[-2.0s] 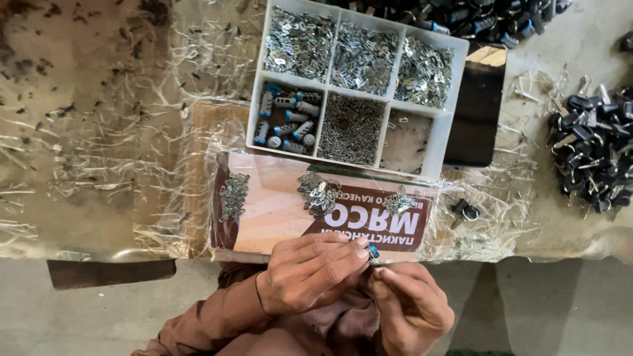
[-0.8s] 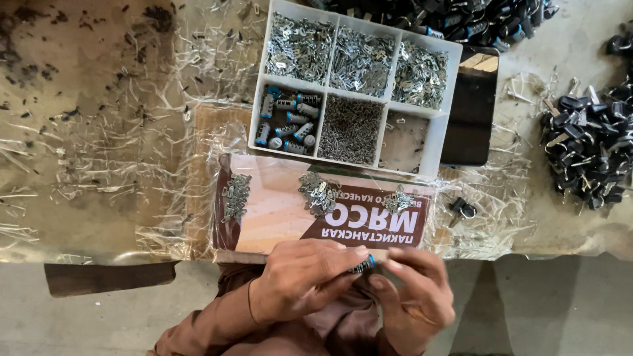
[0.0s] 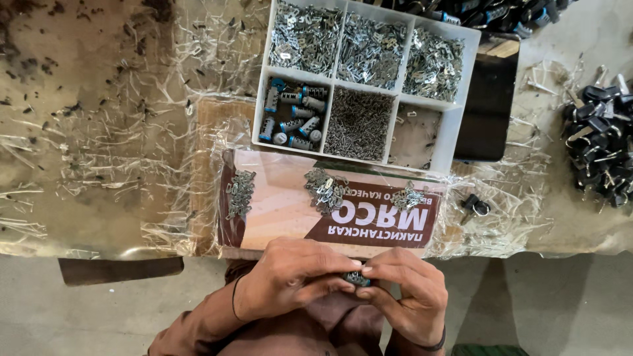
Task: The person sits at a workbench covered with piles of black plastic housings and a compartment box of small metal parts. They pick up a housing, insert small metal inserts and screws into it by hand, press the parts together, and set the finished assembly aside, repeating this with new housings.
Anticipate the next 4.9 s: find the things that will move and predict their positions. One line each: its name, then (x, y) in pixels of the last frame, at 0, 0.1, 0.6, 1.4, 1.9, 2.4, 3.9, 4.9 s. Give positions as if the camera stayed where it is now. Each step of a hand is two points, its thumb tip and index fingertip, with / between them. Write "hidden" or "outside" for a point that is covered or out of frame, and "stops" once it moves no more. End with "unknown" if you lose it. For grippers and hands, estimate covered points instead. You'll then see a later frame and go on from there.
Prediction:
grey lock cylinder with blue cap: (357, 279) (356, 280) (355, 263) (363, 265) (352, 284) (329, 251) (330, 193) (334, 209)
left hand: (346, 287)/(355, 264) (345, 285)/(353, 265) (348, 268)/(352, 251) (343, 275)/(352, 261) (339, 287)/(359, 269) (327, 266)/(333, 231) (334, 209)/(327, 173) (334, 219)/(330, 190)
right hand: (356, 289)/(367, 266) (355, 288)/(366, 267) (364, 265)/(363, 255) (367, 275)/(372, 260) (365, 274)/(373, 250) (346, 257)/(355, 225) (359, 106)/(367, 97) (356, 204)/(355, 200)

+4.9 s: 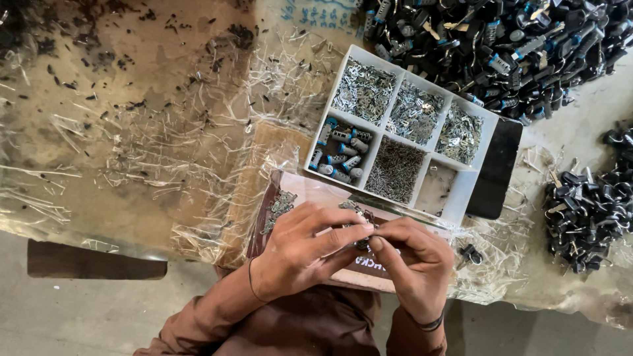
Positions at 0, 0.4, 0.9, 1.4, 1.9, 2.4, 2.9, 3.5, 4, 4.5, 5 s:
grey lock cylinder with blue cap: (363, 243) (369, 244) (377, 245) (379, 248) (382, 236) (385, 225) (370, 289) (353, 299) (363, 309) (364, 314) (346, 294)
left hand: (357, 252)/(367, 226) (355, 253)/(376, 233) (377, 257)/(378, 224) (379, 260)/(384, 228) (382, 258)/(385, 227) (390, 236)/(390, 205) (363, 299)/(370, 267) (348, 314)/(355, 281) (356, 322)/(364, 295) (356, 326)/(370, 299) (341, 309)/(349, 278)
right hand: (375, 241)/(375, 236) (377, 241)/(376, 237) (389, 243)/(389, 239) (389, 241)/(390, 241) (386, 244)/(391, 238) (425, 163)/(433, 157) (389, 284)/(388, 269) (365, 303)/(372, 299) (370, 316)/(382, 312) (372, 320)/(381, 300) (339, 297)/(362, 262)

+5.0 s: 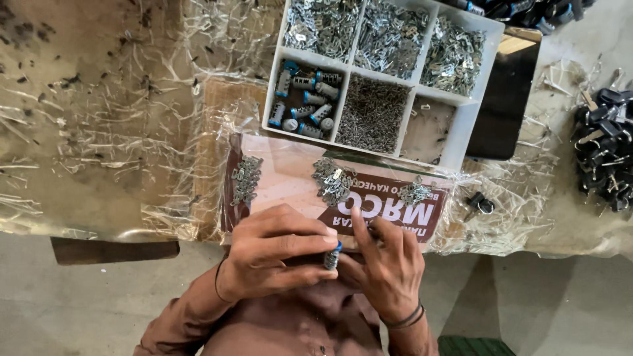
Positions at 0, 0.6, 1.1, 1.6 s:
grey lock cylinder with blue cap: (331, 257) (353, 274) (357, 281) (358, 268)
left hand: (329, 273)/(331, 240) (348, 288)/(356, 260) (350, 294)/(361, 265) (353, 288)/(360, 252)
right hand: (342, 259)/(361, 221) (385, 286)/(387, 279) (370, 275)/(390, 276) (379, 272)/(396, 249)

